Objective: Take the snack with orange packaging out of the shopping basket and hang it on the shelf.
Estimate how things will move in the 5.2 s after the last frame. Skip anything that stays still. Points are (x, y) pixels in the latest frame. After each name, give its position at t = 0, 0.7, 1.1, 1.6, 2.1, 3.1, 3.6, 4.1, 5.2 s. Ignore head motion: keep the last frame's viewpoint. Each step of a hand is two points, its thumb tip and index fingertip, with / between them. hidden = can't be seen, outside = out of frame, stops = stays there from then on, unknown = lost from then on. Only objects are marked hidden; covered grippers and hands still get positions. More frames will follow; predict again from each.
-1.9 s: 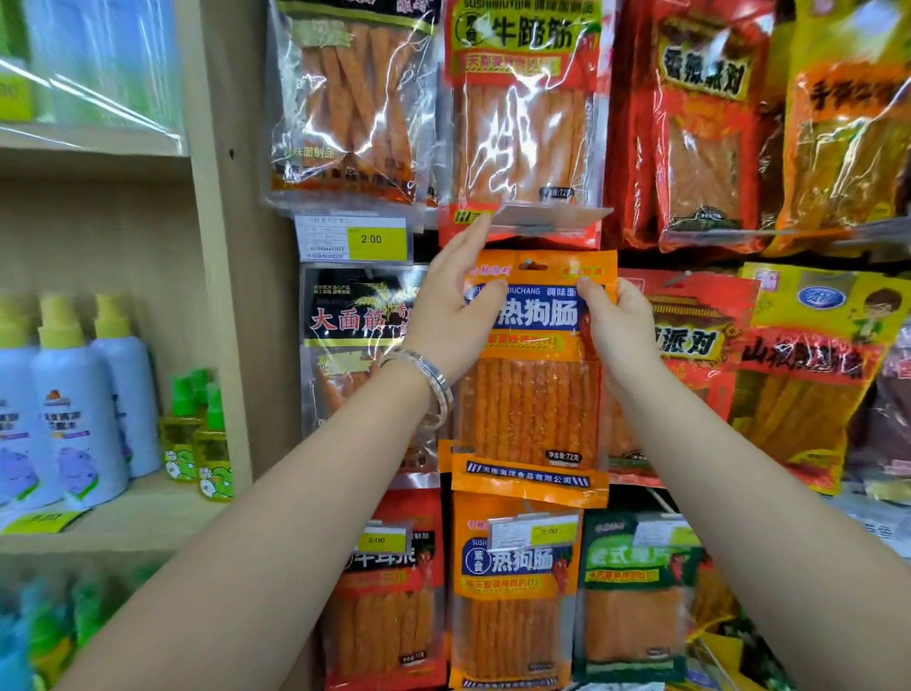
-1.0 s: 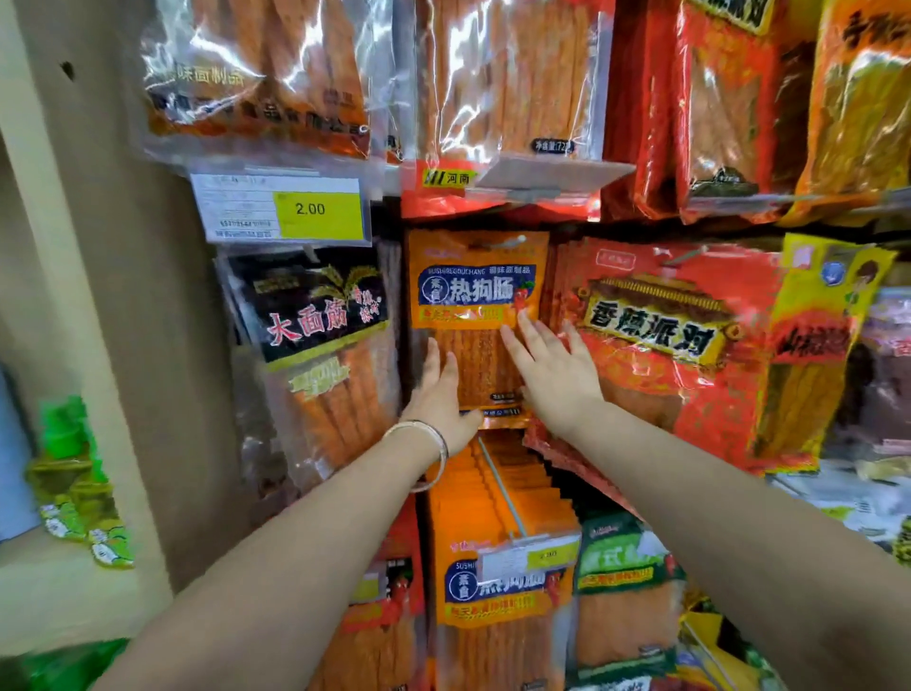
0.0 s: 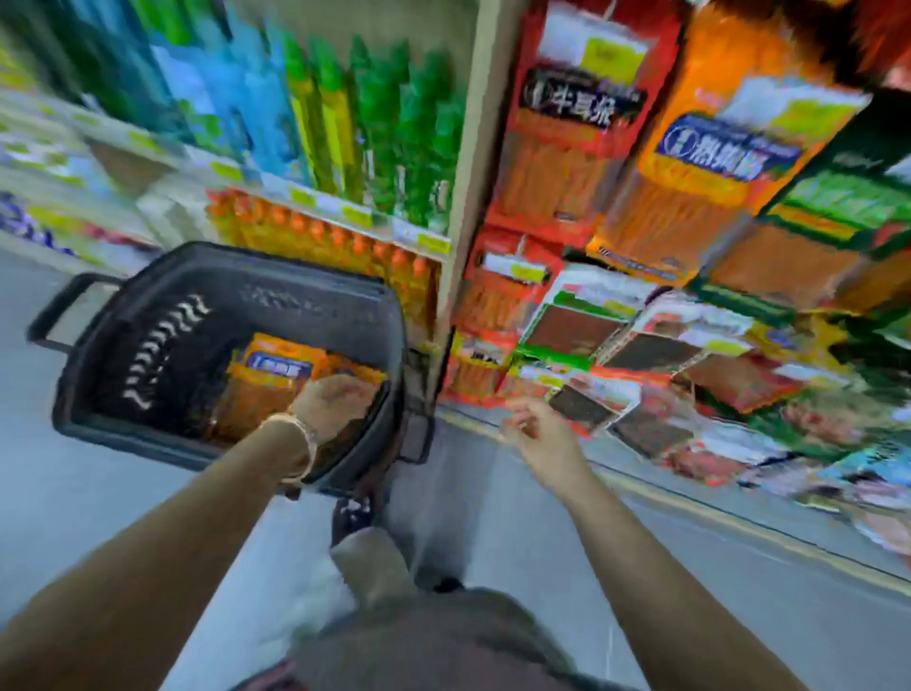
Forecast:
orange snack packet: hidden (320, 374) (348, 409) (308, 381) (251, 387) (227, 335) (354, 251) (614, 90) outside
orange snack packet: hidden hidden hidden hidden (341, 397) (318, 348) (480, 289) (899, 183) outside
left hand: (359, 405)/(361, 397) (201, 388)/(213, 389) (230, 400)/(238, 398) (281, 378)/(279, 388) (244, 390)/(249, 394) (216, 311)/(212, 339) (317, 241)/(321, 250) outside/(615, 0) outside
right hand: (509, 429)/(506, 413) (295, 395)/(303, 392) (323, 425)/(354, 431) (286, 411)/(301, 414) (350, 406)/(363, 412) (319, 362)/(330, 368) (500, 315)/(487, 322) outside outside

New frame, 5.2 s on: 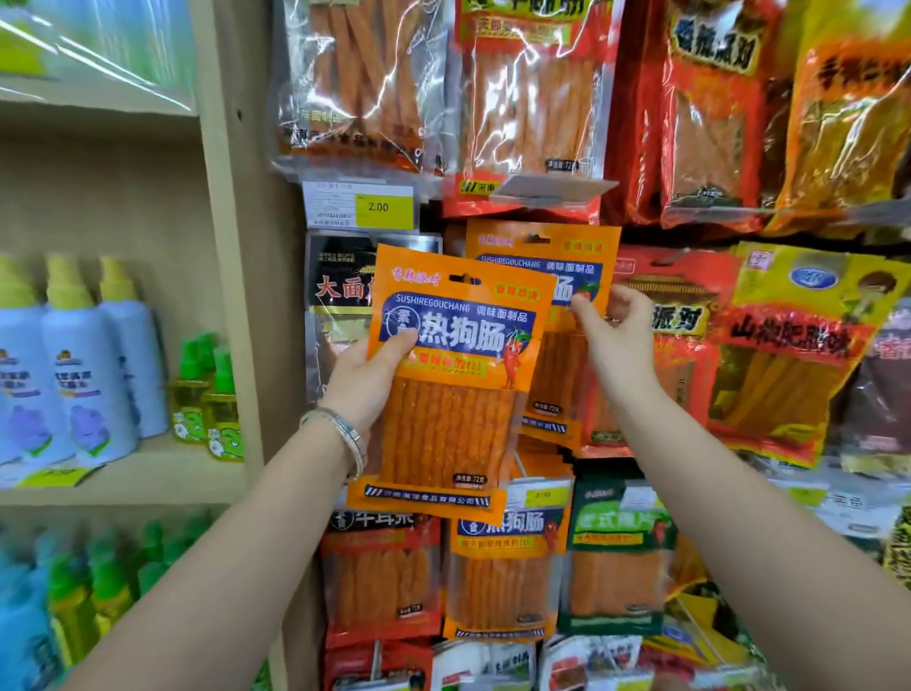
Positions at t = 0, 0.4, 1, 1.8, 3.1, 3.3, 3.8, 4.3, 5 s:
orange snack packet: (448, 382) (528, 363) (552, 330) (502, 310) hidden hidden hidden hidden hidden
orange snack packet: (555, 331) (535, 235) hidden hidden hidden hidden hidden hidden hidden
left hand: (412, 323)/(416, 335) (480, 316)/(481, 322) (506, 253)/(490, 177) (495, 388)/(480, 326) outside outside outside outside outside
right hand: (575, 295)/(599, 290) (578, 277)/(570, 303) (579, 233)/(577, 254) (534, 360)/(533, 305) outside outside outside outside outside

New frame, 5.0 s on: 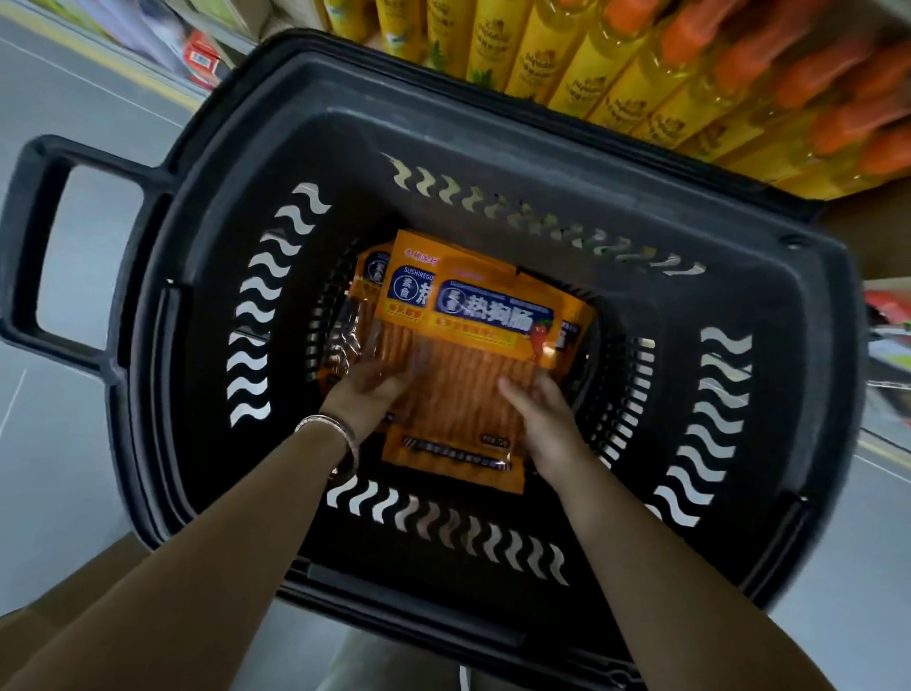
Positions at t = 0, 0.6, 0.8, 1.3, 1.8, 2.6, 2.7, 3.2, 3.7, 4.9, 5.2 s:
orange snack packet: (473, 373) (400, 350) (402, 349) (412, 378) hidden hidden hidden hidden hidden hidden hidden
orange snack packet: (572, 331) (518, 360) (508, 366) (608, 409) outside hidden hidden hidden hidden hidden hidden
left hand: (416, 372)/(404, 374) (390, 356)/(391, 362) (393, 357)/(392, 361) (415, 352)/(404, 358) unknown
right hand: (496, 379)/(503, 367) (515, 368)/(540, 362) (489, 370)/(541, 367) (588, 422)/(614, 401) unknown

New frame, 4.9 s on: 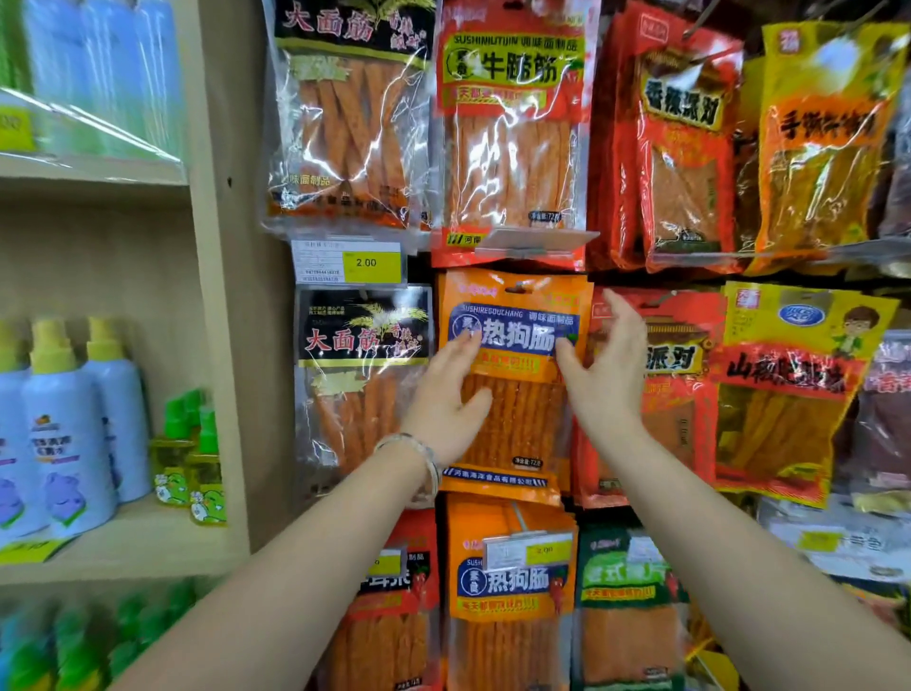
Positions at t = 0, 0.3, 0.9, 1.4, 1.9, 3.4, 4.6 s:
orange snack packet: (510, 385) (505, 376) (494, 355) (475, 443) stops
left hand: (488, 382)/(479, 323) (493, 445)/(480, 373) (497, 430)/(476, 380) outside outside outside outside
right hand: (560, 338)/(596, 298) (527, 410)/(540, 355) (529, 382)/(522, 350) outside outside outside outside

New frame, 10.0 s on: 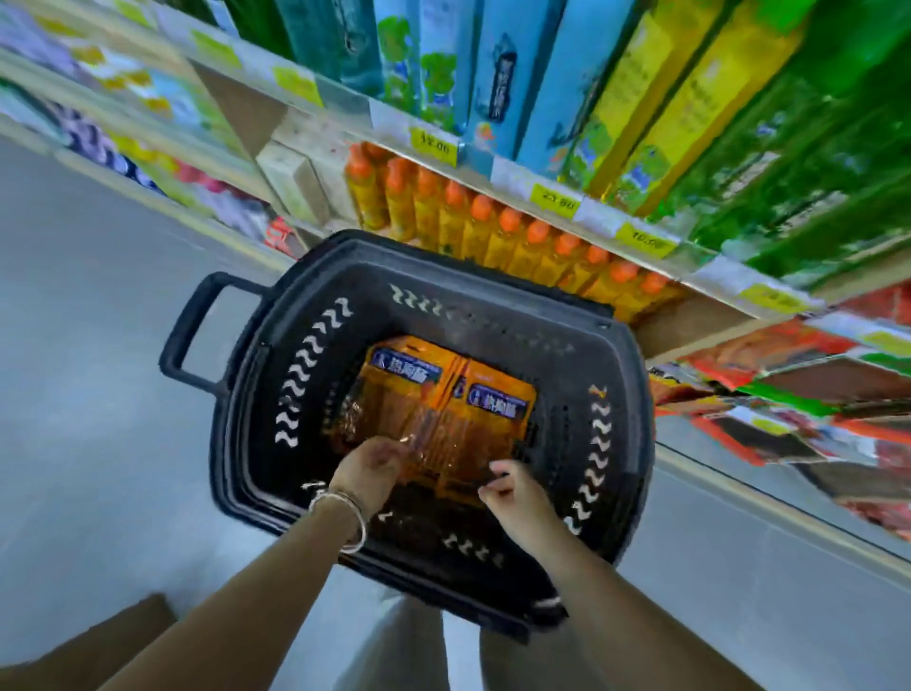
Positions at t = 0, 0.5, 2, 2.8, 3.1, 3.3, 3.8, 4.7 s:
orange snack packet: (481, 432) (485, 429) (410, 418) (413, 399) (462, 402) (622, 425) hidden hidden
orange snack packet: hidden hidden (494, 429) (502, 432) (601, 428) (872, 502) hidden hidden
left hand: (393, 461)/(402, 456) (410, 423)/(411, 430) (404, 414)/(402, 415) (420, 400)/(411, 392) (458, 394)/(453, 400) (595, 422)/(589, 432) unknown
right hand: (477, 483)/(486, 465) (475, 441)/(509, 439) (489, 437)/(517, 443) (500, 438)/(515, 421) (623, 435)/(616, 421) (896, 535)/(852, 521) unknown

